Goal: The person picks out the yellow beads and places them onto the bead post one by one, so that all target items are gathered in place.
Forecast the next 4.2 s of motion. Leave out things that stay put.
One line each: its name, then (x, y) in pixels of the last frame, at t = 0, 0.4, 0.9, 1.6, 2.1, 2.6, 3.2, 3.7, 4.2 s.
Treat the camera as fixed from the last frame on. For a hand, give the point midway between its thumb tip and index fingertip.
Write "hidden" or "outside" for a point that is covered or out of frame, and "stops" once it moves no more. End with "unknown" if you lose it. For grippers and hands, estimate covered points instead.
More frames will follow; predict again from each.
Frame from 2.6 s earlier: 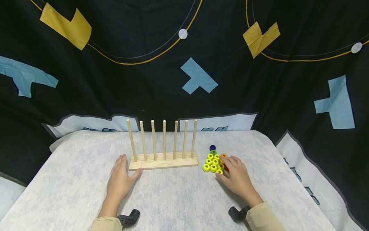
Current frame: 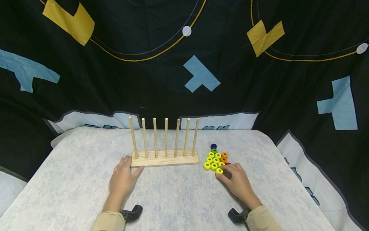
yellow bead: (219, 171) (220, 167) (209, 158) (180, 149) (163, 133) (149, 118) (133, 113) (130, 115) (130, 118)
right hand: (213, 170) (214, 166) (202, 157) (174, 150) (158, 134) (144, 119) (128, 115) (125, 116) (126, 118)

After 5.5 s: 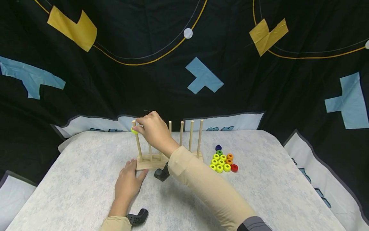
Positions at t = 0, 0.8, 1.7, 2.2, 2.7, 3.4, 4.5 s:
yellow bead: (134, 131) (141, 161) stops
right hand: (131, 125) (136, 123) (154, 149) (181, 165) (203, 163) (206, 166) (206, 169)

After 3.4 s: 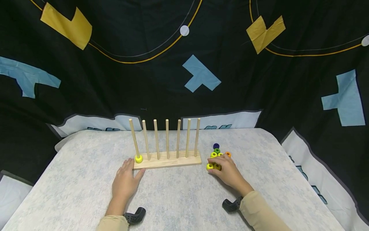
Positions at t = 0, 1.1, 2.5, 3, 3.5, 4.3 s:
yellow bead: (210, 167) (210, 169) (186, 157) (167, 148) (155, 136) (140, 114)
right hand: (203, 165) (203, 168) (178, 157) (161, 148) (150, 137) (136, 115)

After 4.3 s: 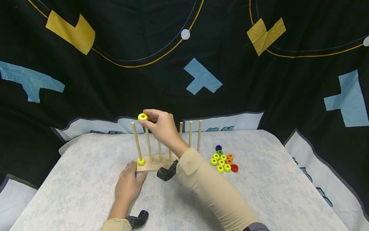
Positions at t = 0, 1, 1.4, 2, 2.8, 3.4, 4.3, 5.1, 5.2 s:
yellow bead: (142, 117) (132, 120) (133, 121) (141, 158) stops
right hand: (138, 118) (127, 121) (127, 122) (127, 121) (137, 131) (148, 151) (179, 167) (218, 168) (221, 168)

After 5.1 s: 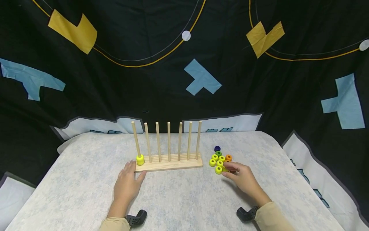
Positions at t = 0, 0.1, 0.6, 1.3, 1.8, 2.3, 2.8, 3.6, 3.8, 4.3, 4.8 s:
yellow bead: (225, 169) (225, 169) (226, 168) (225, 169) (225, 169) (225, 167) (219, 162) (189, 156) (182, 154) (172, 137) (162, 120)
right hand: (217, 168) (219, 168) (222, 168) (218, 168) (217, 168) (218, 165) (211, 159) (183, 155) (176, 153) (167, 137) (158, 121)

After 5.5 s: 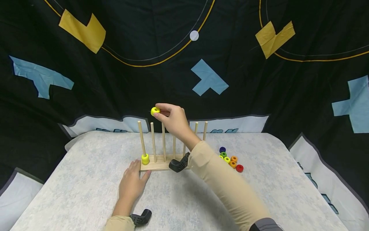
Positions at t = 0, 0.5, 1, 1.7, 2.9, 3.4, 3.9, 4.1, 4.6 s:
yellow bead: (155, 112) (142, 115) (140, 118) (139, 120) (145, 154) stops
right hand: (151, 111) (138, 116) (135, 118) (134, 122) (140, 127) (149, 144) (161, 161) (168, 163) (190, 160)

